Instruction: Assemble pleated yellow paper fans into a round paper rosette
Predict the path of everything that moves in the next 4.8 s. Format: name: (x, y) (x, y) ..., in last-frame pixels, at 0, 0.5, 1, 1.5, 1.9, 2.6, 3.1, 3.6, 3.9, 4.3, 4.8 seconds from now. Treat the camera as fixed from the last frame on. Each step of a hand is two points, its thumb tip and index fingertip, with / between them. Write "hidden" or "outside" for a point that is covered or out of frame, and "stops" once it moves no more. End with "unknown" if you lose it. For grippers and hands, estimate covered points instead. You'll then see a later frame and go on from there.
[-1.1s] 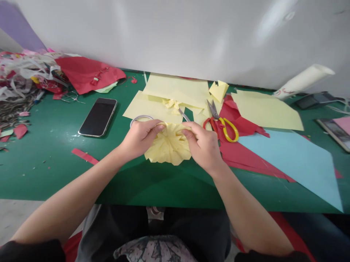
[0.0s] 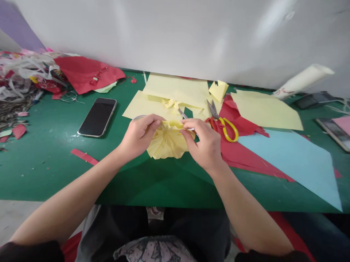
notched pleated yellow paper rosette: (170, 132) (169, 136) (169, 136) (167, 138) (164, 140) (162, 137) (173, 138) (179, 128) (190, 115) (176, 119) (174, 126)
plain pleated yellow paper rosette: (167, 143) (164, 150) (164, 151) (163, 155) (162, 156) (160, 152) (161, 145) (162, 138) (163, 133) hidden hidden
left hand: (159, 122)/(165, 124) (173, 134)/(168, 132) (166, 127)/(165, 135) (161, 134)/(167, 135) (157, 137)/(164, 137) unknown
right hand: (185, 129)/(182, 130) (181, 131)/(176, 135) (179, 132)/(176, 133) (175, 136)/(173, 140) (169, 143)/(168, 146) (168, 151)/(168, 156) (184, 133)/(192, 137) (194, 121)/(201, 110) (210, 114)/(207, 116) (193, 125)/(192, 123) (189, 126)/(202, 105)

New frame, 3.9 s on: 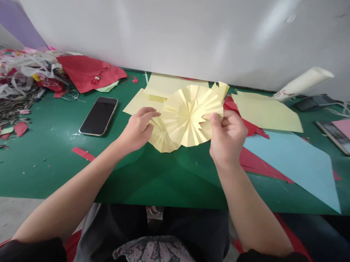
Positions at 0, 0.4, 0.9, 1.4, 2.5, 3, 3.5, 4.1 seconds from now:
notched pleated yellow paper rosette: (191, 116) (177, 119) (175, 126) (173, 127) (173, 147) (201, 126) (194, 125) (179, 138)
plain pleated yellow paper rosette: (164, 133) hidden hidden hidden hidden (168, 128) (168, 130) (167, 133)
left hand: (153, 124)/(161, 119) (157, 116)/(160, 116) (161, 120)/(165, 126) unknown
right hand: (212, 115)/(208, 116) (194, 125)/(193, 123) (190, 127)/(203, 105) (182, 151)/(195, 102) (172, 165)/(161, 151) (218, 117)/(205, 102) (198, 122)/(194, 111) (170, 141)/(169, 130)

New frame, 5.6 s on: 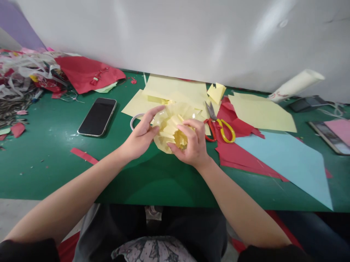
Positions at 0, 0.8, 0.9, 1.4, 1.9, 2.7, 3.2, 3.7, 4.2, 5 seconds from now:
notched pleated yellow paper rosette: (177, 134) (175, 133) (175, 133) (172, 134) (174, 131) (174, 132) (176, 143) (176, 140) (173, 145) (171, 139)
plain pleated yellow paper rosette: (167, 127) (166, 129) (166, 129) (162, 127) (160, 127) (160, 129) (160, 143) (165, 150) (164, 150) (167, 150)
left hand: (160, 128)/(165, 107) (164, 138)/(170, 108) (165, 140)/(169, 108) (171, 141)/(165, 112) (167, 132)/(160, 108) (166, 130)/(161, 112) (162, 129)/(164, 129) (159, 143)/(156, 139) (155, 139)/(158, 135) (165, 140)/(167, 142)
right hand: (168, 143)/(176, 126) (170, 145)/(176, 124) (169, 146)/(176, 124) (163, 155)/(171, 121) (180, 132)/(191, 115) (182, 129)/(180, 123) (180, 129)/(181, 129) (181, 126)/(181, 128) (179, 133)/(176, 131) (176, 133)/(178, 120)

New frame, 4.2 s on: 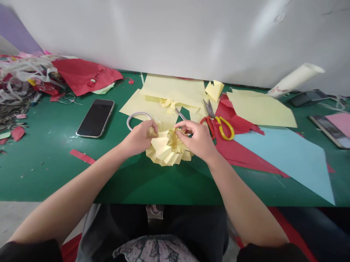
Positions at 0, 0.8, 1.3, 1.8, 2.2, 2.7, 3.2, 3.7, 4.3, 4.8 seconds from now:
notched pleated yellow paper rosette: (171, 144) (168, 138) (168, 137) (168, 137) (165, 138) (164, 139) (164, 140) stops
left hand: (153, 138)/(156, 134) (163, 139)/(165, 141) (160, 132)/(162, 136) (159, 135)/(160, 140) (155, 139)/(155, 147) (159, 139)/(156, 140) (161, 138)/(153, 119) (161, 136)/(159, 128) (160, 138)/(161, 129) (161, 139)/(161, 134)
right hand: (177, 131)/(174, 130) (174, 132)/(176, 119) (175, 149)/(173, 136) (175, 144)/(174, 140) (172, 148)/(170, 145) (171, 149)/(170, 149) (171, 150)/(171, 150) (172, 149)/(172, 151) (171, 151)/(172, 151) (170, 151)/(168, 148)

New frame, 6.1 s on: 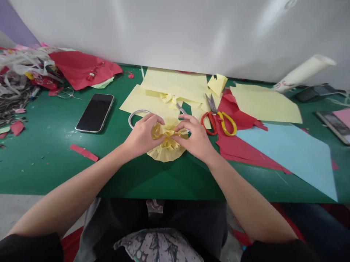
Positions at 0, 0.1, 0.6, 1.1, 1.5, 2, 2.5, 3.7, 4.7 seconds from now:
notched pleated yellow paper rosette: (169, 135) (169, 135) (170, 128) (171, 130) (170, 129) (171, 129) (172, 129) (174, 124) (178, 129)
plain pleated yellow paper rosette: (166, 144) (166, 143) (167, 137) (168, 125) (168, 124) (168, 126) (168, 126) (167, 125) (164, 129)
left hand: (162, 134)/(163, 126) (162, 133)/(163, 126) (163, 129)/(159, 126) (163, 131)/(161, 119) (163, 130)/(164, 118) (164, 131)/(164, 118) (167, 132)/(167, 116) (165, 129)/(165, 123) (162, 125)/(165, 124)
right hand: (173, 136)/(175, 133) (173, 135)/(176, 134) (178, 128)/(178, 130) (180, 130)/(186, 121) (179, 130)/(182, 125) (180, 129)/(178, 129) (181, 128)/(180, 130) (188, 126)/(188, 128) (193, 123)/(196, 126)

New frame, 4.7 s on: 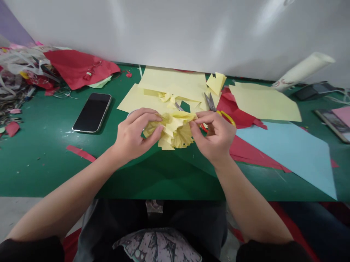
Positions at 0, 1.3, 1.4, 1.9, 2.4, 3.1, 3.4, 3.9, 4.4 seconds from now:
notched pleated yellow paper rosette: (176, 129) (170, 137) (170, 137) (170, 137) (170, 137) (168, 138) (169, 137) (171, 137) (173, 134)
plain pleated yellow paper rosette: (161, 128) (164, 148) (164, 147) (164, 147) (165, 142) (165, 144) (165, 142) (165, 141) (165, 139)
left hand: (160, 125)/(162, 123) (152, 128)/(153, 127) (151, 128)/(154, 127) (166, 134)/(160, 129) (161, 128)/(157, 131) (151, 133)/(157, 128) (152, 132)/(159, 126) (156, 133)/(163, 124) (160, 135)/(164, 123)
right hand: (191, 122)/(194, 125) (184, 128)/(177, 130) (184, 128)/(176, 128) (183, 132)/(174, 135) (186, 129)/(178, 135) (183, 130)/(176, 135) (181, 128)/(176, 131) (171, 139)/(175, 119) (176, 134)/(176, 123)

